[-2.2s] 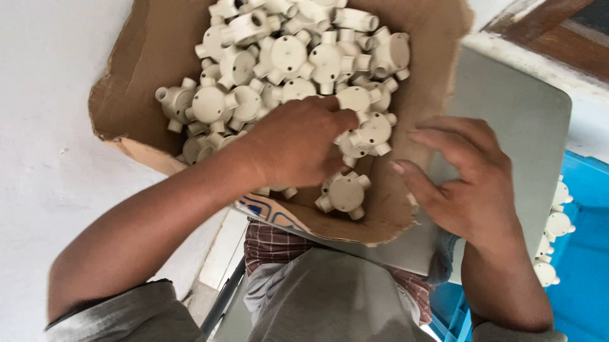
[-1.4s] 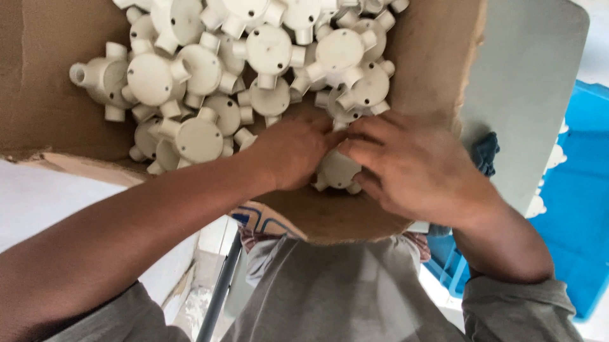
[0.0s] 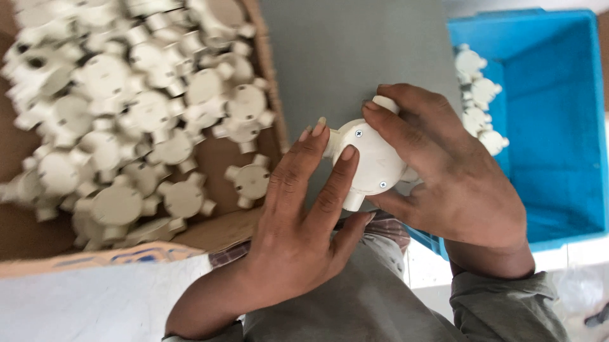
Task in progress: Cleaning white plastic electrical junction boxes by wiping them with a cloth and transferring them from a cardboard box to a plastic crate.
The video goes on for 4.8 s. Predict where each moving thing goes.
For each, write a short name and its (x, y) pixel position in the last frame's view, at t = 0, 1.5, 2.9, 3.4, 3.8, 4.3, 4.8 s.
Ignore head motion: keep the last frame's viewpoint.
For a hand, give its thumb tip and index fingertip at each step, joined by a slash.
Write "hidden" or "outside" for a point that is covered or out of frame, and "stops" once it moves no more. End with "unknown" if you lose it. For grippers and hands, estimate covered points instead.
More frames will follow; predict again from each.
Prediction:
white four-way plastic junction box: (369, 157) (355, 144) (353, 139) (352, 138) (355, 135) (353, 138) (352, 132)
dark blue cloth: hidden (370, 143) (370, 138) (370, 126) (376, 135) (373, 130) (367, 116)
left hand: (372, 207)/(353, 154) (358, 173)/(348, 126) (358, 164)/(339, 122) (359, 166)/(343, 121) (367, 167)/(344, 127) (356, 161)/(339, 136) (363, 167)/(340, 125)
right hand: (364, 188)/(371, 112) (363, 163)/(364, 143) (357, 165)/(351, 150) (362, 133)/(358, 118) (365, 151)/(363, 137) (360, 152)/(358, 139) (363, 125)/(356, 114)

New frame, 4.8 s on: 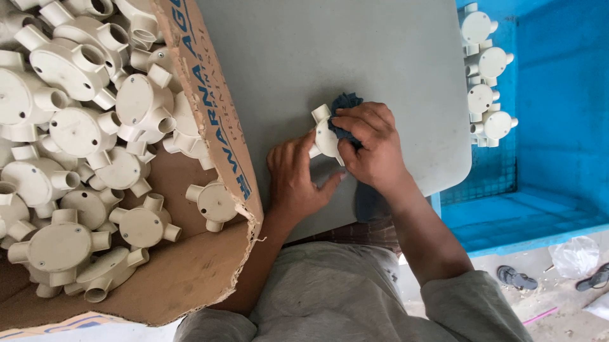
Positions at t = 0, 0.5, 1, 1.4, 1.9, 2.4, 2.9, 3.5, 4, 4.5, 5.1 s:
white four-way plastic junction box: (331, 137) (326, 148) (326, 143) (326, 145) (328, 136) (322, 138) (331, 134) (329, 140) stops
dark blue cloth: (346, 122) (342, 156) (342, 139) (330, 162) (337, 146) (339, 145) (330, 151) (348, 138) (356, 140) (362, 164) (369, 175)
left hand: (345, 177)/(315, 130) (342, 165)/(318, 124) (342, 176)/(309, 126) (335, 164)/(313, 123) (340, 172)/(313, 123) (342, 174)/(309, 123) (333, 157)/(307, 125) (342, 169)/(317, 124) (341, 164)/(320, 125) (337, 162)/(316, 122) (338, 171)/(314, 124)
right hand: (342, 131)/(333, 119) (332, 184)/(323, 168) (340, 144)/(333, 117) (330, 183)/(321, 159) (334, 163)/(329, 142) (341, 155)/(332, 134) (329, 172)/(319, 151) (343, 136)/(341, 118) (347, 133)/(347, 119) (354, 162)/(353, 155) (360, 137)/(360, 133)

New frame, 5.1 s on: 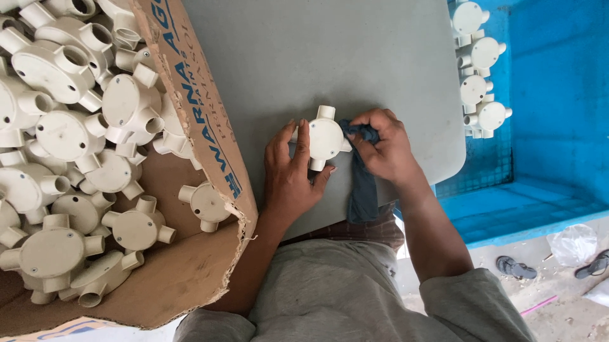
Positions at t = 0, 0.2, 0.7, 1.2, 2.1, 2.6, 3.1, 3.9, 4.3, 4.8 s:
white four-way plastic junction box: (324, 139) (322, 138) (322, 136) (321, 136) (318, 135) (317, 137) (315, 140) (318, 129) (318, 129) (319, 124)
dark blue cloth: (363, 171) (360, 172) (354, 154) (358, 159) (358, 160) (358, 156) (359, 154) (359, 161) (361, 161) (361, 151)
left hand: (331, 168)/(306, 121) (334, 167)/(304, 121) (331, 166)/(305, 120) (328, 165)/(306, 120) (346, 172)/(324, 128) (333, 166)/(322, 132) (330, 168)/(330, 139) (332, 159)/(326, 128) (331, 158)/(328, 128) (336, 162)/(327, 123)
right hand: (353, 133)/(352, 129) (349, 138)/(348, 130) (339, 161)/(340, 156) (342, 158)/(345, 135) (346, 151)/(339, 136) (347, 142)/(343, 132) (346, 144)/(342, 128) (344, 144)/(340, 140) (347, 147)/(344, 141) (347, 135)/(350, 115)

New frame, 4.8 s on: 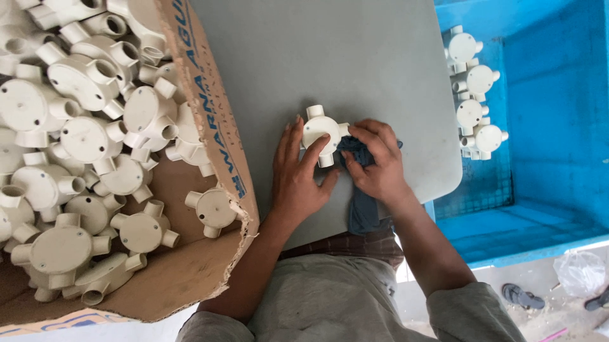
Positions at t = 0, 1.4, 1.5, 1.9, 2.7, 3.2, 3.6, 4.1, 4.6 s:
white four-way plastic junction box: (321, 136) (336, 73) (335, 73) (336, 73) (325, 76) (325, 79) (325, 73) stops
dark blue cloth: (360, 161) (372, 124) (370, 124) (370, 131) (376, 122) (382, 125) (379, 123) (375, 116) (377, 117)
left hand: (336, 173)/(328, 135) (350, 98)/(343, 48) (347, 96)/(344, 47) (344, 102)/(344, 47) (335, 98)/(322, 50) (337, 97)/(328, 52) (335, 92)/(318, 46) (332, 96)/(317, 44) (349, 103)/(329, 45)
right hand: (346, 147)/(349, 127) (347, 87)/(350, 63) (347, 88)/(349, 63) (353, 96)/(350, 70) (349, 62)/(348, 57) (349, 84)/(347, 65) (361, 73)/(357, 69) (354, 71)/(349, 59) (351, 80)/(347, 68)

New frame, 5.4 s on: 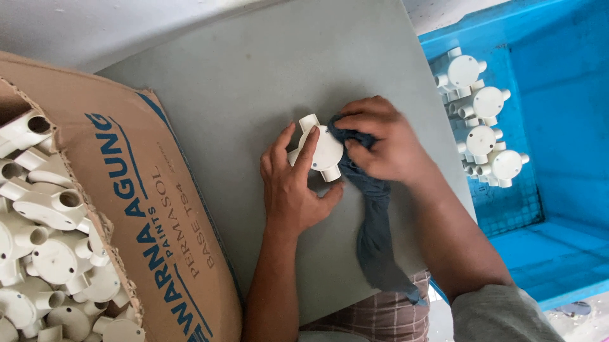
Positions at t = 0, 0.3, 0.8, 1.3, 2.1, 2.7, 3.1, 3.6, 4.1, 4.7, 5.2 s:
white four-way plastic junction box: (321, 148) (317, 146) (315, 147) (311, 153) (313, 153) (308, 154) (310, 151) (310, 148) (316, 151) (307, 159) (318, 155)
dark blue cloth: (375, 199) (376, 195) (371, 199) (371, 200) (371, 200) (375, 202) (378, 201) (374, 198) (376, 201) (376, 214) (380, 209)
left hand: (339, 189)/(316, 127) (339, 176)/(310, 127) (335, 178)/(308, 131) (340, 177)/(313, 132) (342, 190)/(330, 144) (334, 168)/(325, 151) (346, 179)/(330, 151) (327, 181)/(328, 158) (332, 182)/(334, 159) (321, 178)/(309, 153) (312, 171)/(294, 145)
right hand: (347, 140)/(334, 125) (366, 130)/(358, 131) (337, 140)/(327, 135) (338, 149)/(331, 141) (337, 137)/(330, 136) (353, 149)/(340, 149) (351, 152)/(341, 154) (340, 137)/(339, 126) (341, 142)/(331, 132) (328, 172)/(318, 138) (334, 158)/(336, 137)

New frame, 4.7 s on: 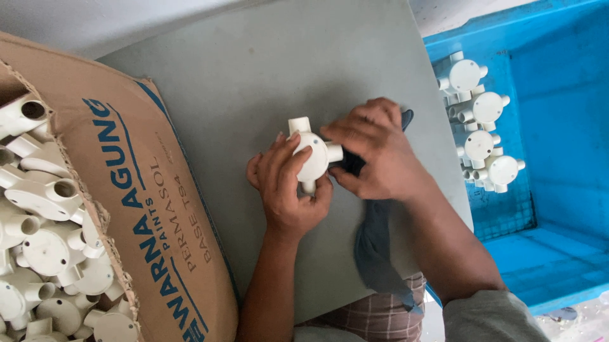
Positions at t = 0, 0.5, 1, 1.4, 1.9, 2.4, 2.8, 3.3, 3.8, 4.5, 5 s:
white four-way plastic junction box: (307, 156) (319, 152) (314, 145) (310, 149) (315, 143) (309, 145) (355, 161) outside outside (531, 178) (492, 206)
dark blue cloth: (374, 214) (379, 209) (366, 195) (363, 218) (367, 201) (379, 188) stops
left hand: (320, 175)/(310, 150) (312, 168)/(295, 141) (335, 176)/(294, 128) (336, 185)/(292, 130) (325, 181)/(294, 137) (324, 187)/(282, 139) (366, 211)/(317, 151) (582, 225)/outside (566, 201)/outside (504, 187)/(553, 166) (483, 210)/(490, 195)
right hand: (328, 170)/(320, 135) (336, 156)/(338, 135) (355, 137)/(352, 114) (316, 178)/(296, 172) (355, 128)/(346, 114) (331, 155)/(325, 120) (382, 174)/(383, 139) outside outside (529, 199)/(540, 191) (492, 223)/(497, 215)

